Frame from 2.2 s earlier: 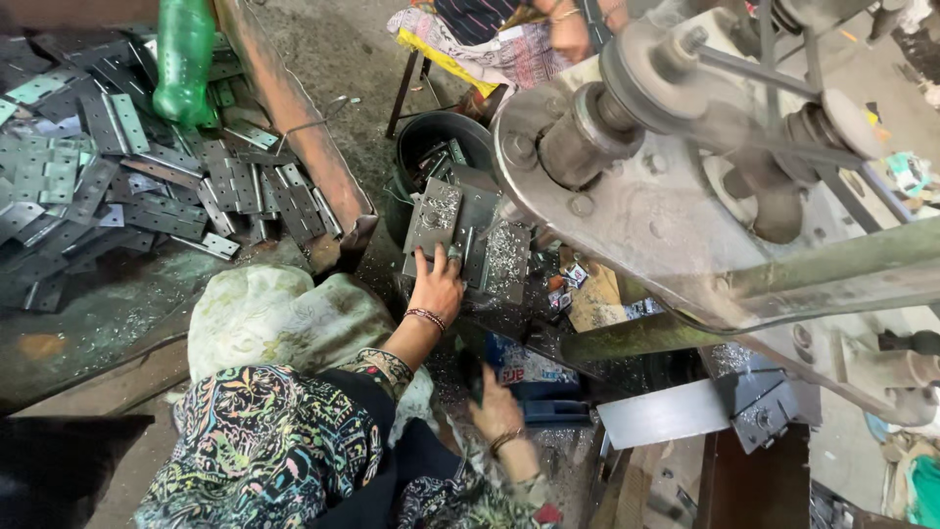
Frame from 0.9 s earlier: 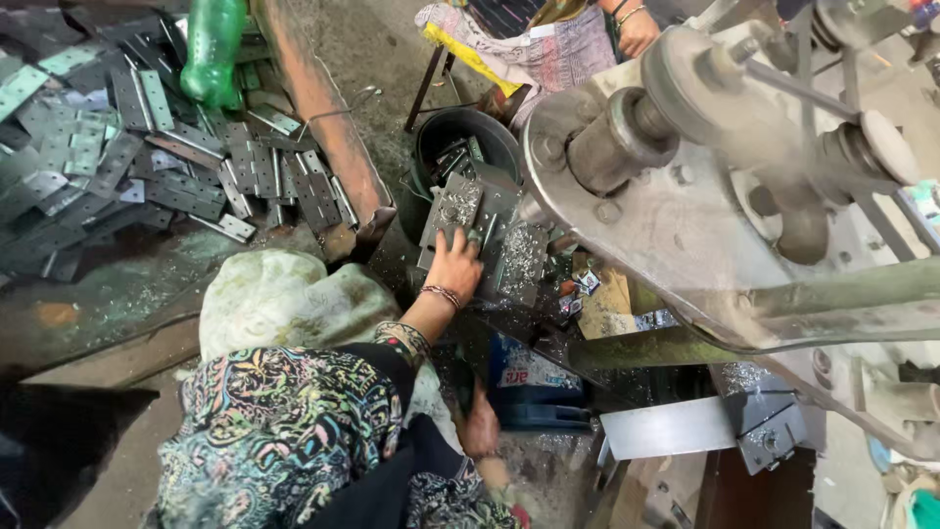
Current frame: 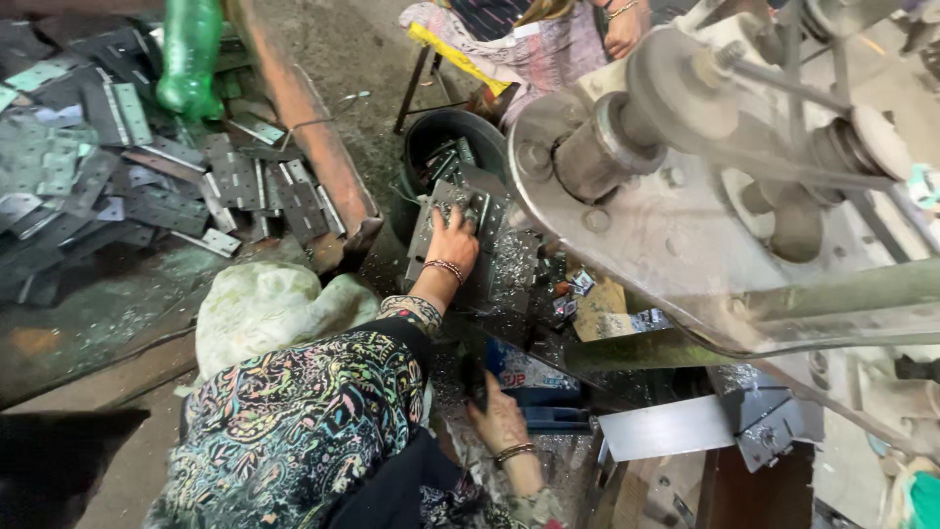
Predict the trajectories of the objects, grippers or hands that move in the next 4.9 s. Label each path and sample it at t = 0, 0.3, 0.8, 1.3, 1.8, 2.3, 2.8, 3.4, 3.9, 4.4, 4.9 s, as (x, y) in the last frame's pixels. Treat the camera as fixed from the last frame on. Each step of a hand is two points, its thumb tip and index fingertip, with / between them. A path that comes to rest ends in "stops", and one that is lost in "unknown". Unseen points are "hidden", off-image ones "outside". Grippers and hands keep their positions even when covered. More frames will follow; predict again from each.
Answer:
drill press lever with dark grip: (473, 379) (451, 392) (482, 382) (503, 397) (489, 395) (473, 381) (469, 381) (461, 408) (462, 406) (465, 408) (475, 392)
steel butt hinge: hidden hidden hidden (167, 222) (178, 282) (320, 229) (465, 284) (473, 264) (475, 254) stops
left hand: (475, 242)/(471, 234) (462, 252)/(465, 240) (270, 244)/(266, 227) (199, 227)/(189, 217) (220, 276)/(218, 279) (319, 231)/(318, 211) (458, 292)/(457, 263) (469, 298)/(463, 283) (467, 285)/(466, 273) (477, 264)/(475, 249) (473, 276)/(470, 260)
right hand: (464, 406)/(482, 368) (440, 396)/(467, 356) (482, 402)/(500, 364) (496, 410)/(513, 369) (486, 412)/(504, 369) (469, 402)/(489, 367) (465, 407)/(486, 369) (443, 411)/(477, 371) (455, 418)/(481, 370) (458, 415)/(484, 374) (466, 416)/(489, 373)

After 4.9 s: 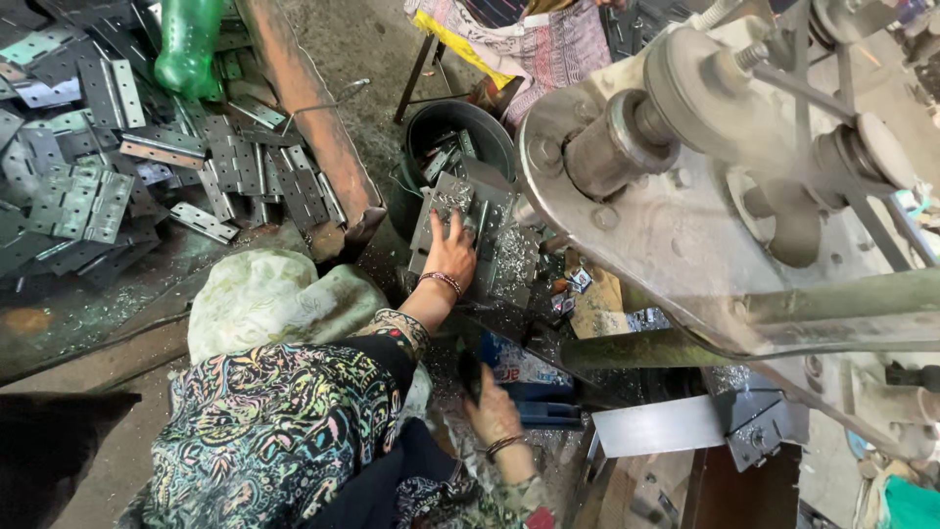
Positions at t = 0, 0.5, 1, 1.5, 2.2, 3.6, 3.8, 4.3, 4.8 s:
drill press lever with dark grip: (470, 375) (469, 374) (462, 381) (471, 371) (475, 373) (451, 393) (472, 376) stops
steel butt hinge: (476, 229) (481, 216) (483, 213) (466, 287) (480, 273) (473, 248) (477, 240) (476, 227) (481, 216)
left hand: (473, 258)/(470, 241) (479, 241)/(476, 228) (478, 239)/(478, 221) (452, 317)/(455, 298) (444, 260)/(452, 228) (469, 284)/(465, 269) (474, 272)/(469, 261) (474, 252)/(472, 237) (483, 233)/(478, 219)
right hand: (459, 398)/(483, 357) (460, 398)/(482, 359) (452, 400)/(477, 360) (461, 389)/(486, 354) (489, 300)/(498, 275) (439, 393)/(466, 352) (464, 395)/(483, 355) stops

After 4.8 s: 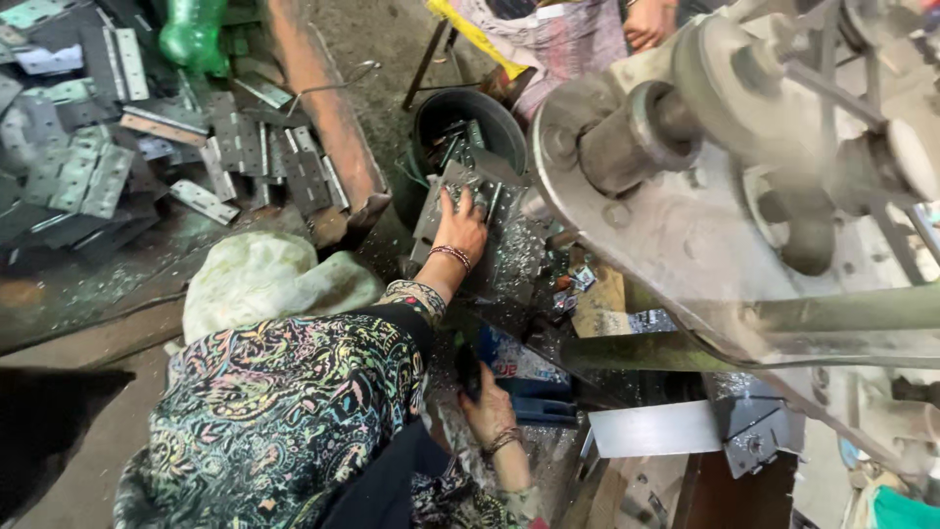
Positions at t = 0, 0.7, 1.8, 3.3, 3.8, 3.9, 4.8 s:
drill press lever with dark grip: (468, 370) (489, 357) (471, 364) (470, 368) (471, 370) (466, 373) (464, 379)
steel butt hinge: hidden hidden (369, 206) (477, 237) (487, 219) (489, 212) (491, 200)
left hand: (491, 225)/(486, 211) (310, 162)/(311, 163) (385, 213)/(374, 180) (477, 258)/(475, 244) (478, 248)/(476, 233) (482, 240)/(481, 224) (489, 226)/(485, 215)
right hand: (457, 392)/(480, 354) (484, 379)/(506, 342) (460, 382)/(486, 346) (462, 394)/(486, 351) (462, 389)/(485, 350) (455, 387)/(482, 349) (455, 395)/(480, 355)

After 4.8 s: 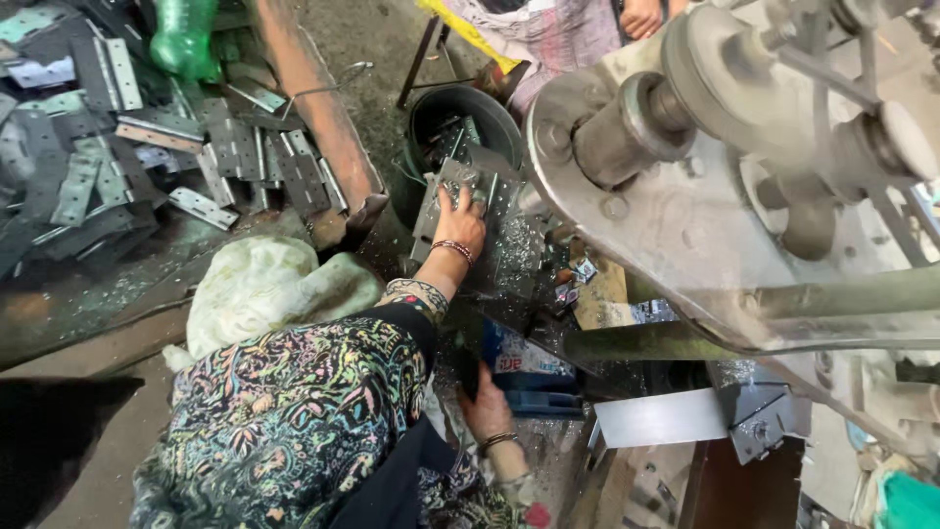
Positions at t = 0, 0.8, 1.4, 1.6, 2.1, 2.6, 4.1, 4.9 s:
drill press lever with dark grip: (467, 373) (472, 363) (507, 338) (472, 357) (471, 365) (470, 373) (468, 369) (486, 355)
steel butt hinge: (488, 195) (482, 234) (477, 279) (517, 276) (472, 257) (478, 236) (487, 204) (490, 199)
left hand: (486, 222)/(482, 210) (474, 264)/(475, 246) (466, 291)/(477, 271) (491, 267)/(493, 252) (476, 288)/(471, 260) (473, 273)/(468, 260) (481, 231)/(479, 217) (357, 182)/(357, 173)
right hand: (459, 390)/(483, 350) (466, 381)/(489, 345) (495, 330)/(515, 306) (522, 294)/(533, 283) (473, 305)/(477, 276) (460, 394)/(491, 349) (461, 389)/(486, 351) (480, 373)/(504, 338)

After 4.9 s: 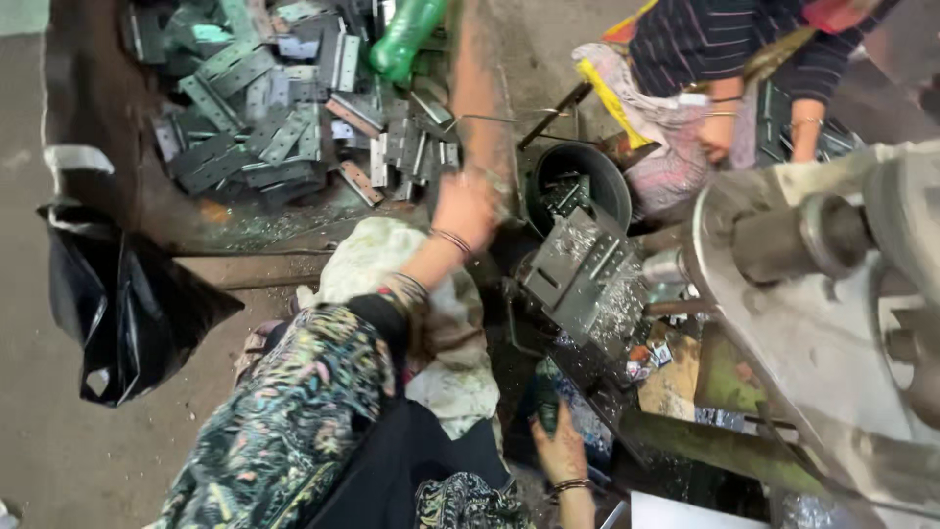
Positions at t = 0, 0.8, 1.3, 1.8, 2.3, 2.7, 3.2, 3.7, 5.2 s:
drill press lever with dark grip: (545, 404) (560, 413) (550, 403) (548, 406) (545, 410) (539, 409) (533, 397) (534, 399) (516, 410)
steel butt hinge: hidden (303, 159) (332, 177) (301, 191) (308, 187) (397, 153) (566, 313) (564, 297) (579, 280)
left hand: (494, 209)/(495, 201) (322, 185)/(325, 172) (353, 220)/(339, 184) (337, 198)/(316, 165) (344, 200)/(317, 154) (409, 196)/(411, 152) (543, 364)/(573, 362) (552, 320)/(543, 308) (567, 309)/(566, 296)
right hand: (532, 419)/(564, 394) (552, 429)/(578, 405) (541, 419)/(564, 397) (541, 424)/(567, 399) (537, 427)/(565, 405) (529, 425)/(557, 400) (518, 418)/(549, 394) (521, 415)/(554, 389) (497, 420)/(536, 393)

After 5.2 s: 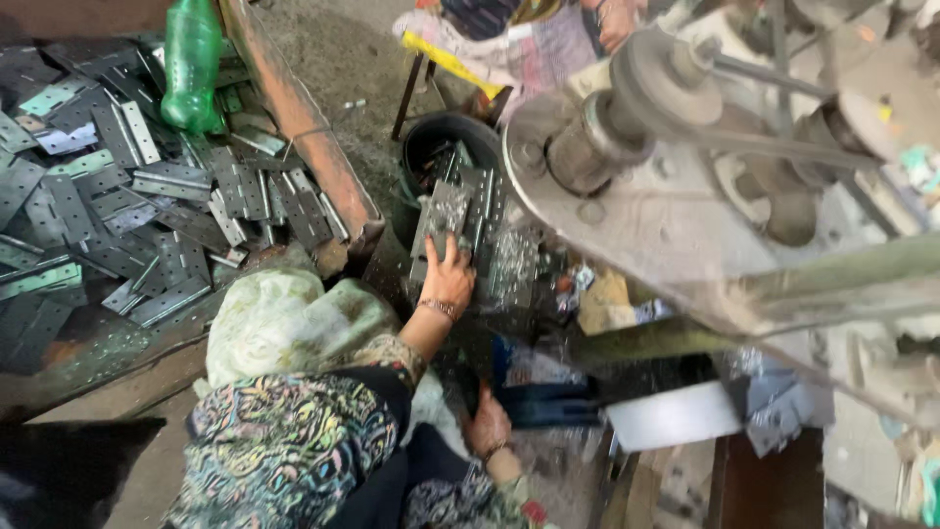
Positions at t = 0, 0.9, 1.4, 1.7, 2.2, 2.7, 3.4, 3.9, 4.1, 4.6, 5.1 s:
drill press lever with dark grip: (467, 391) (480, 380) (472, 390) (466, 394) (479, 373) (481, 365) (488, 367) (492, 369) (483, 380) (466, 392) (471, 390)
steel butt hinge: (473, 245) (477, 233) (478, 226) (482, 218) (477, 233) (465, 285) (473, 261) (480, 264) (476, 263) (476, 255) (479, 239)
left hand: (472, 277)/(469, 265) (471, 265)/(466, 255) (474, 254)/(470, 243) (480, 239)/(477, 229) (466, 270)/(469, 255) (466, 308)/(471, 287) (451, 270)/(454, 239) (475, 298)/(469, 287) (472, 295)/(466, 285) (474, 287)/(468, 274) (474, 271)/(474, 255)
right hand: (456, 407)/(482, 365) (471, 400)/(491, 359) (466, 402)/(487, 361) (457, 398)/(481, 357) (473, 397)/(494, 359) (477, 375)/(497, 347) (471, 305)/(475, 276) (486, 389)/(507, 351) (478, 406)/(500, 362) (446, 401)/(480, 358) (462, 408)/(489, 366)

